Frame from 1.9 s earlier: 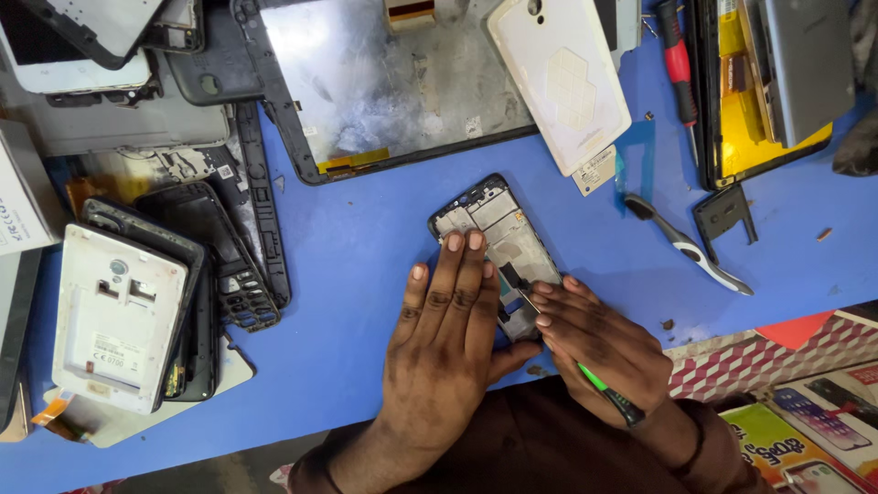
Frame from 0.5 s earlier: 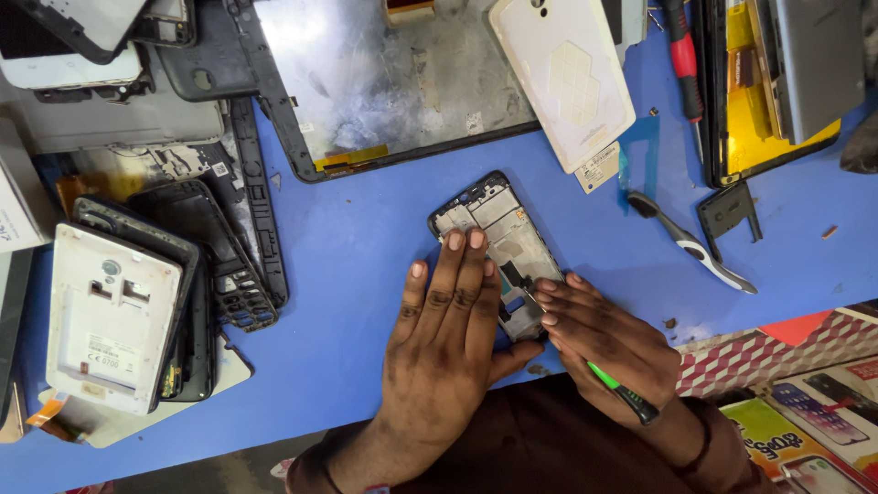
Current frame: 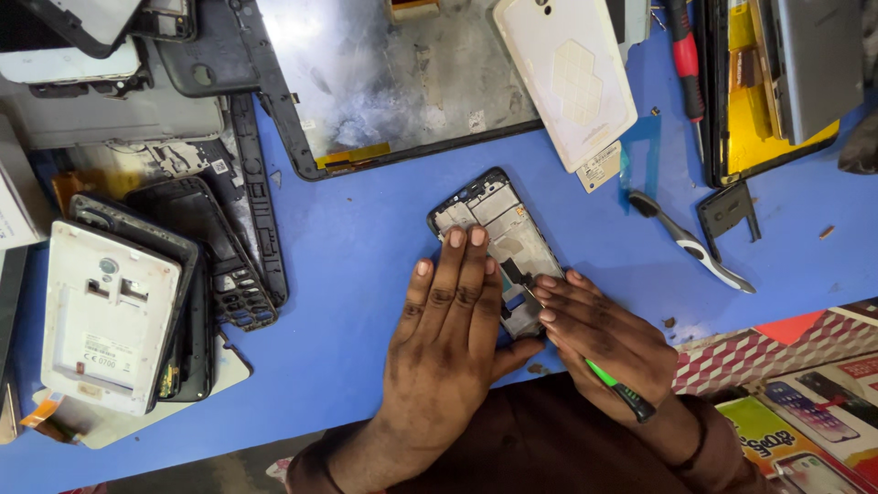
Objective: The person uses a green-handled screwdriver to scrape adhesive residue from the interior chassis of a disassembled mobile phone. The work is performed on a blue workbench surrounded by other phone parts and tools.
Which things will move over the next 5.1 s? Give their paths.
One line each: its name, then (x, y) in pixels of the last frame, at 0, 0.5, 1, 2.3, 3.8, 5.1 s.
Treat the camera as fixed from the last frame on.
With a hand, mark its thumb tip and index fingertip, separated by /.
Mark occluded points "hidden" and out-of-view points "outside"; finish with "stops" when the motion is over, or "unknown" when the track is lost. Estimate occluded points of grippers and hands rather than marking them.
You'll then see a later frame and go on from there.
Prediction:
green-handled screwdriver: (589, 362) (588, 364) (592, 356) (601, 357) (600, 349) (587, 354)
right hand: (543, 328)/(545, 308) (542, 324)/(543, 306) (548, 326)/(550, 307) (562, 326)/(570, 318) (561, 318)/(569, 310) (535, 323)/(547, 311)

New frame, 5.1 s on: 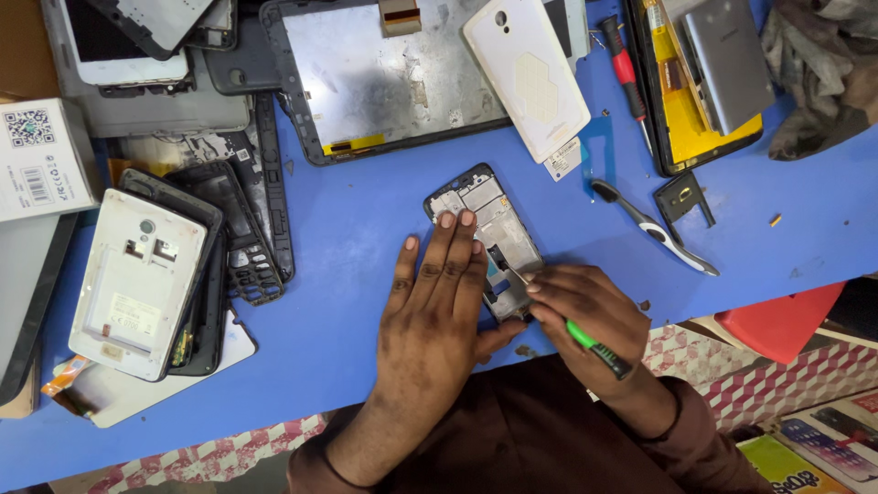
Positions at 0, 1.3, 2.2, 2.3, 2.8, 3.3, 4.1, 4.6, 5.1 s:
green-handled screwdriver: (569, 325) (580, 319) (579, 314) (580, 314) (585, 307) (592, 310) (567, 259) (530, 233) (615, 271)
disassembled phone chassis: (486, 246) (487, 244) (487, 241) (488, 241) (491, 244) (496, 252) (511, 295) stops
left hand: (520, 322)/(475, 253) (521, 323)/(477, 250) (519, 320)/(477, 250) (519, 319)/(476, 250) (526, 318)/(478, 253) (512, 337)/(484, 249) (508, 373)/(483, 254) stops
right hand: (521, 303)/(529, 288) (538, 299)/(543, 287) (533, 295)/(541, 279) (533, 294)/(540, 278) (545, 289)/(541, 277) (558, 294)/(556, 279) (548, 268)/(581, 227) (515, 249)/(558, 186) (594, 273)/(720, 230)

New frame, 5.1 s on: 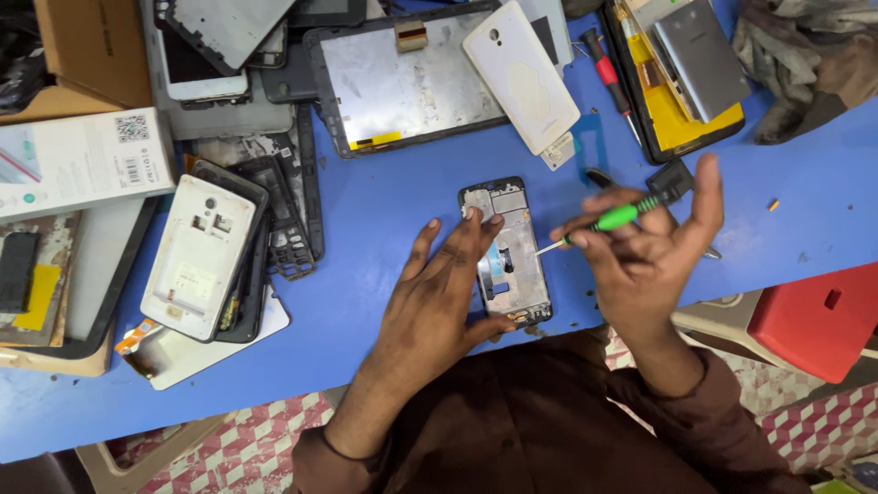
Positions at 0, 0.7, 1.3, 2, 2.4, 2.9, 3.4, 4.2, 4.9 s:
green-handled screwdriver: (601, 224) (568, 315) (561, 308) (541, 320) (540, 325) (540, 329) (542, 328) (554, 320) (559, 320)
disassembled phone chassis: (505, 254) (503, 249) (498, 240) (495, 237) (498, 235) (499, 231) (498, 226) (498, 234) (510, 247)
left hand: (512, 330)/(475, 212) (519, 320)/(485, 213) (514, 315)/(486, 216) (510, 312)/(489, 216) (508, 312)/(489, 217) (508, 303)/(489, 212) (513, 296)/(487, 211) (504, 310)/(489, 214) (524, 321)/(492, 220)
right hand: (584, 229)/(689, 172) (567, 326)/(559, 296) (569, 320)/(551, 291) (529, 335)/(543, 365) (534, 348)/(542, 371) (532, 343)/(537, 378) (534, 339)/(541, 378) (551, 344)/(548, 299) (558, 337)/(560, 303)

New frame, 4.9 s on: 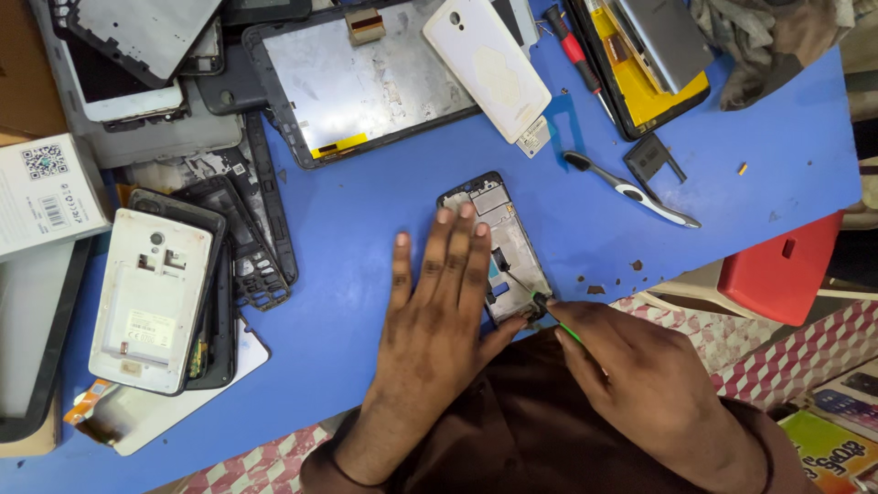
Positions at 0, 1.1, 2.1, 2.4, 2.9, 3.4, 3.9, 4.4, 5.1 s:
green-handled screwdriver: (558, 322) (536, 299) (535, 297) (535, 299) (535, 297) (535, 290) (534, 290) (535, 284) (548, 287)
disassembled phone chassis: (497, 252) (482, 242) (484, 241) (485, 238) (488, 237) (490, 234) (489, 234) (490, 231) (491, 240)
left hand: (521, 326)/(475, 228) (513, 315)/(457, 224) (518, 310)/(459, 223) (520, 305)/(460, 220) (528, 300)/(459, 220) (529, 295)/(462, 217) (529, 298)/(463, 217) (530, 295)/(463, 212) (532, 305)/(460, 219)
right hand: (559, 340)/(557, 306) (549, 333)/(538, 288) (548, 324)/(535, 282) (556, 326)/(535, 283) (556, 320)/(536, 278) (553, 320)/(534, 274) (552, 320)/(533, 273) (550, 306)/(538, 266) (568, 319)/(551, 283)

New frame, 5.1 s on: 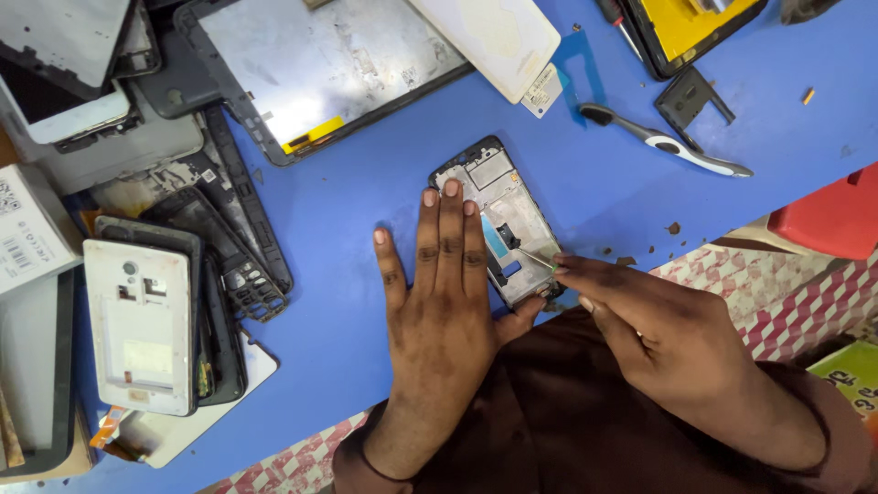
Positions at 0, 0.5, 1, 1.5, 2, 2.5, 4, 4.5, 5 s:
green-handled screwdriver: (565, 273) (578, 270) (528, 197) (630, 202) (617, 273) (592, 281) (567, 262) (574, 269) (571, 270)
left hand: (549, 294)/(462, 204) (536, 310)/(465, 212) (534, 311)/(463, 212) (538, 306)/(463, 210) (543, 304)/(469, 207) stops
right hand: (590, 307)/(568, 269) (561, 280)/(576, 245) (513, 207)/(534, 144) (636, 170)/(671, 137) (626, 288)/(695, 268) (597, 320)/(628, 300) (568, 281)/(563, 261) (584, 290)/(579, 272) (588, 293)/(575, 268)

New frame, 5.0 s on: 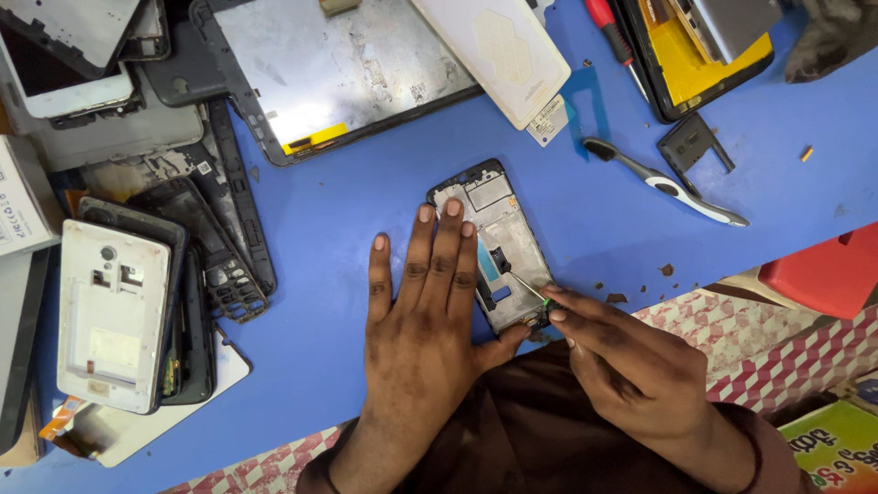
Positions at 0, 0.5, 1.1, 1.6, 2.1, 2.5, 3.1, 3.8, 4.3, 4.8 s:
green-handled screwdriver: (556, 307) (554, 305) (555, 307) (581, 316) (591, 322) (584, 270) (554, 192) (593, 314) (576, 316) (553, 370)
right hand: (572, 332)/(560, 307) (564, 329)/(558, 304) (558, 327)/(554, 301) (579, 325)/(576, 309) (585, 324)/(600, 297) (566, 273)/(632, 232) (561, 186)/(608, 113) (587, 309)/(674, 316) (567, 316)/(611, 304) (521, 359)/(543, 349)

